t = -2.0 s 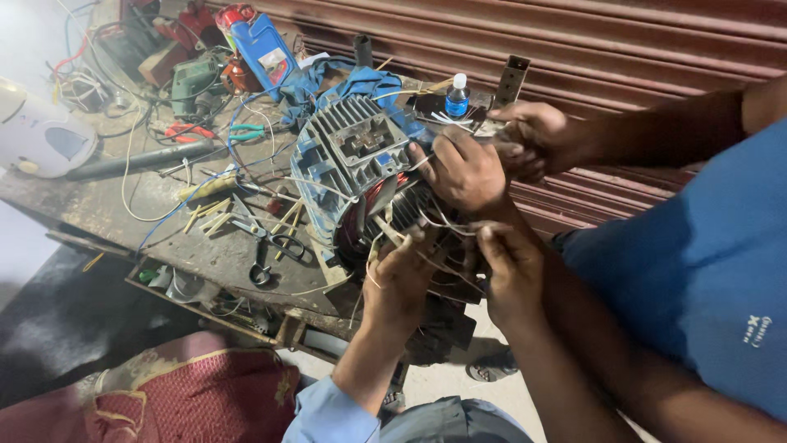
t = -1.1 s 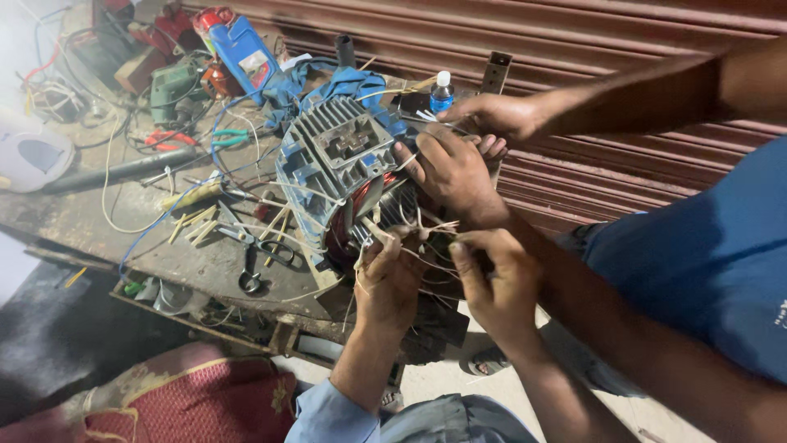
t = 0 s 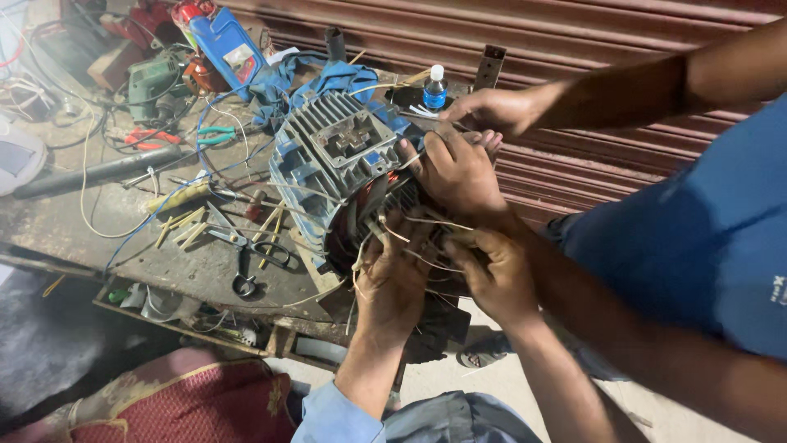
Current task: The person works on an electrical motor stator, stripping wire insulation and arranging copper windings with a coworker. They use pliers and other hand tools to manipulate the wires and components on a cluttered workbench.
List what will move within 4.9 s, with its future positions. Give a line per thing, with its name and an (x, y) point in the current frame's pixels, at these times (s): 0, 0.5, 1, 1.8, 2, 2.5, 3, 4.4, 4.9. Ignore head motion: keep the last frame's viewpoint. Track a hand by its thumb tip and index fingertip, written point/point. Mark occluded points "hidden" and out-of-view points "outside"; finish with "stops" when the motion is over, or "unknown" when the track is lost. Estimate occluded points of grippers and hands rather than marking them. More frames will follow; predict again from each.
white-sleeved copper wire leads: (437, 226) (448, 224) (409, 251) (411, 261) (411, 256) (414, 252) (418, 253) (406, 248) (404, 245)
left hand: (385, 243)/(397, 213) (396, 243)/(405, 224) (385, 251)/(398, 247) (396, 256)/(401, 254) (397, 255)/(402, 251) (406, 258)/(406, 253) (411, 258)/(415, 255) (391, 261)/(401, 253) (404, 261)/(407, 254)
right hand: (449, 245)/(449, 237) (502, 205)/(516, 201) (435, 280)/(439, 269) (420, 289)/(416, 275) (432, 283)/(427, 274) (430, 280)/(428, 279) (429, 283)/(426, 281) (434, 270)/(431, 264) (426, 264)/(426, 270)

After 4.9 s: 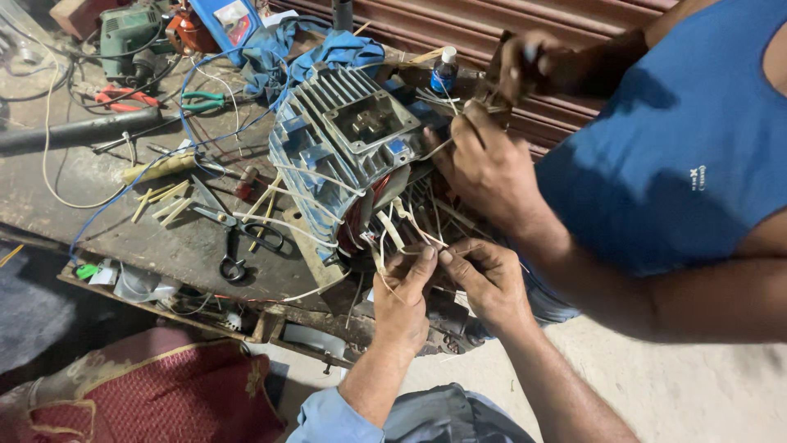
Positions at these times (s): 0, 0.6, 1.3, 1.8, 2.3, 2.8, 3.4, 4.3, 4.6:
white-sleeved copper wire leads: (425, 236) (424, 234) (431, 235) (437, 232) (431, 234) (431, 235) (432, 230) (451, 210) (449, 220)
left hand: (428, 253)/(429, 246) (420, 240)/(433, 234) (423, 246)/(431, 237) (428, 249)/(434, 241) (425, 250)/(433, 246) (428, 251)/(435, 244) (430, 257)/(441, 246) (454, 234)/(465, 222) (455, 232)/(456, 220)
right hand: (446, 257)/(444, 263) (468, 268)/(450, 242) (435, 289)/(447, 250) (447, 266)/(455, 251) (450, 273)/(449, 261) (452, 269)/(456, 266) (470, 278)/(474, 251) (498, 231)/(488, 212) (489, 249)/(478, 230)

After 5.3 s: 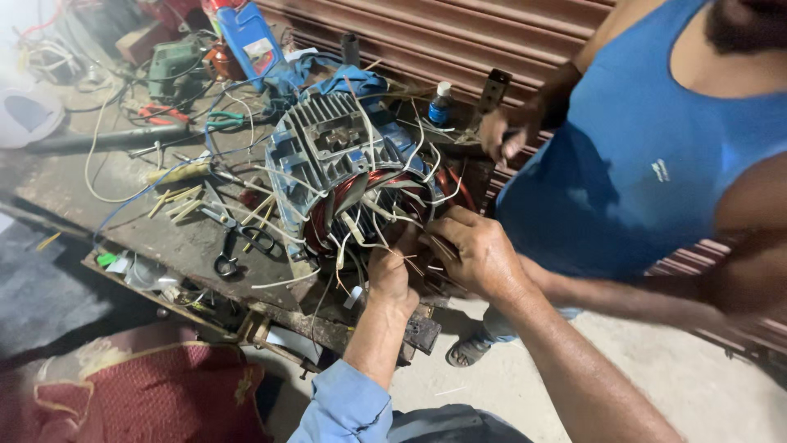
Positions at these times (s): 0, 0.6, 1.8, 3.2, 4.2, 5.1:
white-sleeved copper wire leads: (403, 220) (407, 209) (378, 203) (451, 182) (459, 172) (460, 166)
left hand: (410, 225)/(415, 218) (424, 236)/(428, 225) (411, 232)/(414, 224) (429, 196)/(427, 189) (422, 191)/(416, 184) (493, 291)/(472, 293)
right hand: (431, 246)/(431, 227) (442, 234)/(435, 228) (429, 257)/(430, 228) (486, 182)/(469, 171) (481, 165)/(472, 158) (458, 125)/(459, 128)

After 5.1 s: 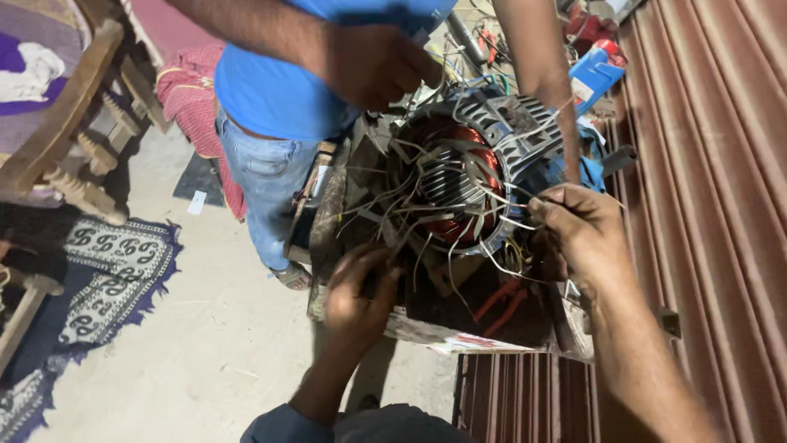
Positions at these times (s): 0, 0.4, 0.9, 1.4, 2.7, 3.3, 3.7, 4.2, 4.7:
white-sleeved copper wire leads: (489, 194) (484, 176) hidden hidden (457, 153) stops
white-sleeved single wire lead: hidden hidden hidden hidden (503, 223) (520, 219) (525, 216) (531, 212) (533, 216)
left hand: (392, 269)/(384, 248) (354, 244)/(348, 233) (379, 229)/(367, 225) (416, 250)/(410, 219) (407, 246)/(384, 205) (418, 258)/(419, 212) (397, 222)/(408, 195) (419, 249)/(426, 228) (409, 215)/(427, 206)
right hand: (539, 206)/(537, 207) (539, 175)/(539, 182) (508, 230)/(510, 228) (451, 239)/(471, 209) (511, 246)/(520, 218) (512, 247)/(527, 221) (520, 235)/(547, 200) (549, 218)/(560, 198) (547, 220)/(576, 195)

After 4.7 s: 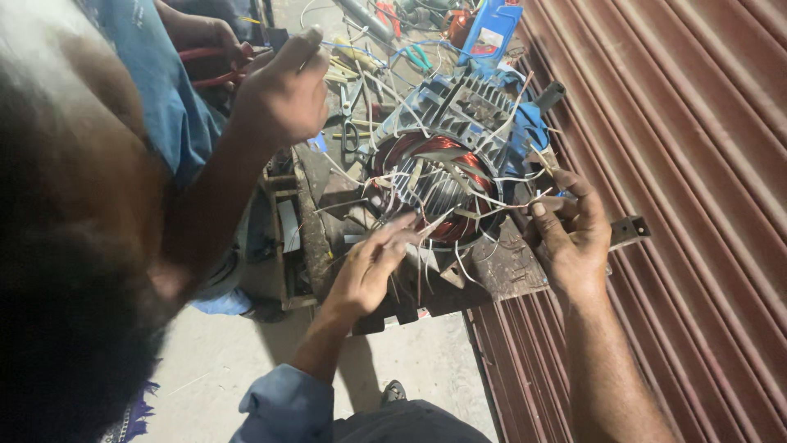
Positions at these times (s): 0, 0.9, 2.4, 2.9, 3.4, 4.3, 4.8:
white-sleeved copper wire leads: (467, 187) (467, 187) (456, 234) (461, 239) (463, 240) (474, 236) (474, 236)
white-sleeved single wire lead: (516, 204) (511, 222) stops
left hand: (398, 246)/(412, 229) (415, 244)/(423, 211) (460, 242)/(466, 243) (459, 241)/(464, 245) (463, 241)/(468, 241) (436, 255)/(441, 234) (428, 303)/(430, 289)
right hand: (536, 208)/(557, 177) (525, 230)/(525, 211) (492, 256)/(492, 248) (484, 264)/(477, 254) (478, 288)/(480, 274) (463, 313)/(452, 297) (415, 279)/(406, 248)

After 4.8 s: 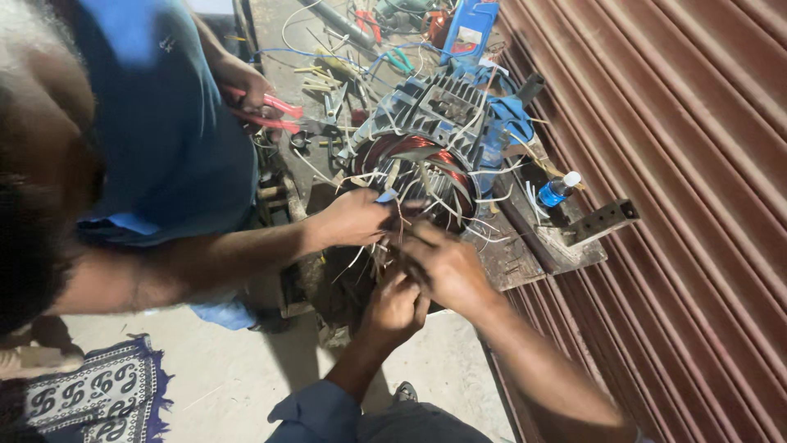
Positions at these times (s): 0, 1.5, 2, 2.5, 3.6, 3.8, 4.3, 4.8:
white-sleeved copper wire leads: (457, 218) (457, 218) (451, 214) (452, 217) (442, 205) (438, 204) (440, 211) (442, 211)
left hand: (427, 290)/(428, 277) (468, 267)/(474, 234) (438, 227)/(439, 220) (449, 239)/(450, 229) (447, 224)/(451, 221) (443, 222)/(446, 219) (445, 235)/(450, 227) (447, 230)/(451, 223)
right hand: (411, 266)/(400, 237) (481, 266)/(481, 258) (474, 230)/(475, 220) (480, 233)/(470, 228) (464, 231)/(464, 223) (460, 231)/(458, 229) (464, 223)/(460, 235) (459, 235)/(474, 227)

